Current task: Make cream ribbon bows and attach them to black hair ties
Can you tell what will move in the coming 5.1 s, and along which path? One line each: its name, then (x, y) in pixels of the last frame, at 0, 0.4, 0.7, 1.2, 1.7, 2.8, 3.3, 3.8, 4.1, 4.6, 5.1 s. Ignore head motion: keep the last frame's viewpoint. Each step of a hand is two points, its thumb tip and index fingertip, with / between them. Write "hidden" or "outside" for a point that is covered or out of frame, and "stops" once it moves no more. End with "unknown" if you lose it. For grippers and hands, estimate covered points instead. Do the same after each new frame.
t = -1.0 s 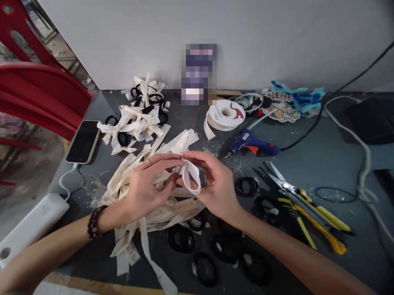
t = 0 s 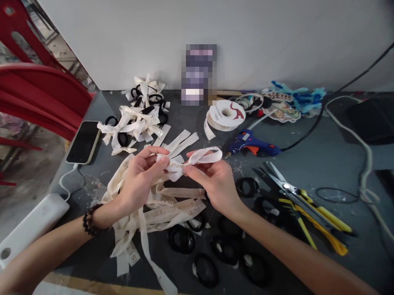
cream printed ribbon bow: (183, 165) (172, 163) (180, 171) (176, 167) (177, 171) (175, 165) (178, 169) (177, 170) (181, 166) (183, 164) (181, 169)
left hand: (170, 158)/(168, 155) (157, 149)/(154, 144) (180, 169)/(172, 150) (179, 168)/(173, 154) (182, 169)/(175, 154) (182, 172)/(172, 150) (182, 174)/(175, 151) (183, 172)/(175, 153) (181, 168)/(167, 147) (174, 160)/(165, 147) (165, 154)/(162, 144)
right hand: (183, 167)/(187, 159) (191, 161)/(195, 153) (192, 160)/(197, 156) (186, 168)/(195, 144) (184, 171)/(188, 147) (189, 165)/(197, 141) (191, 163)/(198, 148) (193, 159)/(200, 149) (200, 154)/(210, 139) (186, 164)/(192, 151) (183, 167)/(185, 167)

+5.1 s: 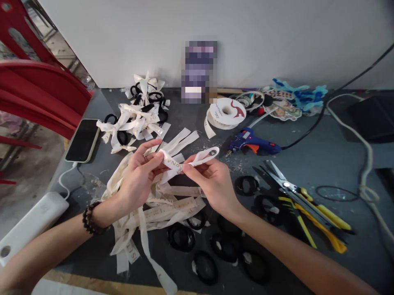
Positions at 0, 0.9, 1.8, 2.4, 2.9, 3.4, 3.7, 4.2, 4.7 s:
cream printed ribbon bow: (181, 167) (181, 157) (176, 163) (173, 162) (180, 169) (183, 173) (183, 171) (180, 166) (181, 168)
left hand: (164, 153)/(162, 142) (179, 163)/(178, 168) (178, 162)/(174, 163) (174, 159)/(172, 161) (184, 174)/(183, 174) (187, 177)/(182, 179) (186, 172)/(181, 177) (183, 166)/(180, 170) (186, 170)/(182, 170)
right hand: (183, 165)/(185, 166) (183, 163)/(187, 161) (173, 173)/(176, 172) (172, 178)/(177, 185) (187, 166)/(189, 154) (181, 166)/(183, 170) (182, 164)/(186, 170) (183, 164)/(182, 164) (186, 164)/(186, 168)

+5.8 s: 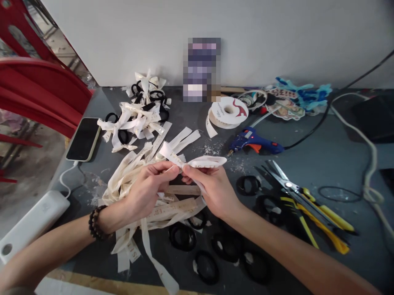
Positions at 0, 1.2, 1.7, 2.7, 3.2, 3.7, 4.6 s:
cream printed ribbon bow: (183, 166) (174, 160) (183, 175) (182, 170) (178, 167) (176, 168) (185, 175)
left hand: (182, 167)/(179, 177) (176, 158)/(174, 165) (187, 178)/(185, 185) (189, 176)/(183, 171) (186, 168)/(182, 169) (184, 170)/(180, 170) (175, 172)/(184, 176)
right hand: (182, 165)/(184, 168) (178, 172)/(180, 170) (185, 164)/(188, 163) (186, 164)/(188, 159) (186, 163)/(187, 165) (185, 168)/(185, 163) (188, 171)/(185, 164)

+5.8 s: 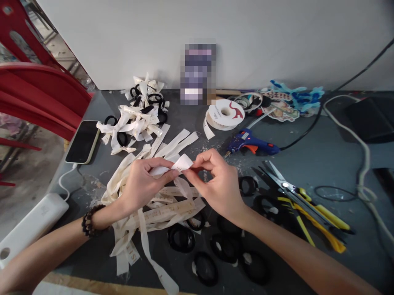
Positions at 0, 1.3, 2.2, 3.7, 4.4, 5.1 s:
left hand: (179, 171)/(176, 171) (182, 174)/(177, 163) (177, 163)/(169, 166) (180, 165)/(173, 157) (180, 170)/(178, 160) (183, 178)/(181, 175)
right hand: (186, 170)/(196, 168) (185, 170)/(195, 168) (183, 167)/(191, 151) (178, 172)/(182, 164) (181, 169)/(189, 174) (185, 166)/(191, 172)

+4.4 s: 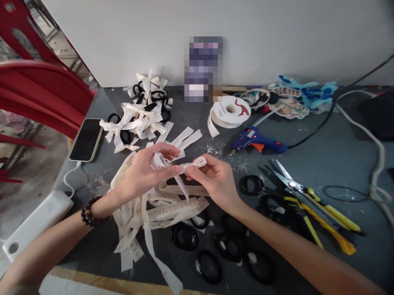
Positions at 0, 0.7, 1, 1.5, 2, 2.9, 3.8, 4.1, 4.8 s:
cream printed ribbon bow: (180, 168) (183, 173) (184, 170) (186, 170) (184, 169) (184, 165) (186, 170) (185, 168) (190, 164)
left hand: (185, 168)/(182, 159) (188, 176)/(185, 174) (189, 176)/(191, 164) (189, 173)/(187, 167) (191, 182)/(186, 157) (183, 169)/(177, 147) (180, 163)/(179, 136) (176, 159)/(173, 128) (169, 143)/(168, 128)
right hand: (186, 167)/(193, 173) (190, 164)/(195, 170) (190, 164)/(198, 171) (187, 163)/(196, 167) (191, 161)/(195, 162) (185, 169)/(190, 156) (182, 177)/(183, 178) (183, 172)/(183, 174) (188, 170)/(187, 157)

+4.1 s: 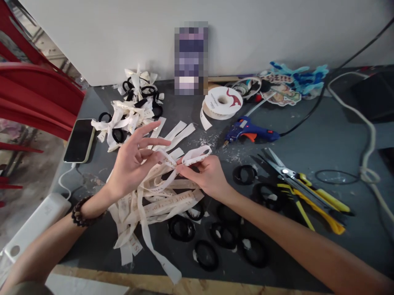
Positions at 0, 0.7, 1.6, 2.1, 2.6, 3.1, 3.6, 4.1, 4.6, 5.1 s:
cream printed ribbon bow: (176, 164) (181, 159) (171, 162) (167, 159) (168, 161) (172, 167) (171, 166) (170, 165) (172, 168) (173, 171)
left hand: (166, 155)/(162, 125) (157, 140)/(157, 124) (175, 161)/(170, 159) (170, 158)/(165, 157) (170, 160)/(171, 149) (180, 171)/(178, 163) (181, 164)/(176, 169) (178, 160)/(172, 167) (181, 173)/(176, 171) (174, 173)/(179, 173)
right hand: (175, 167)/(176, 169) (180, 165)/(179, 153) (178, 169)/(176, 166) (183, 161)/(184, 156) (182, 161)/(184, 159) (183, 163)/(185, 157) (180, 165)/(181, 161) (182, 164)/(182, 162) (179, 168)/(178, 162) (175, 172)/(179, 156)

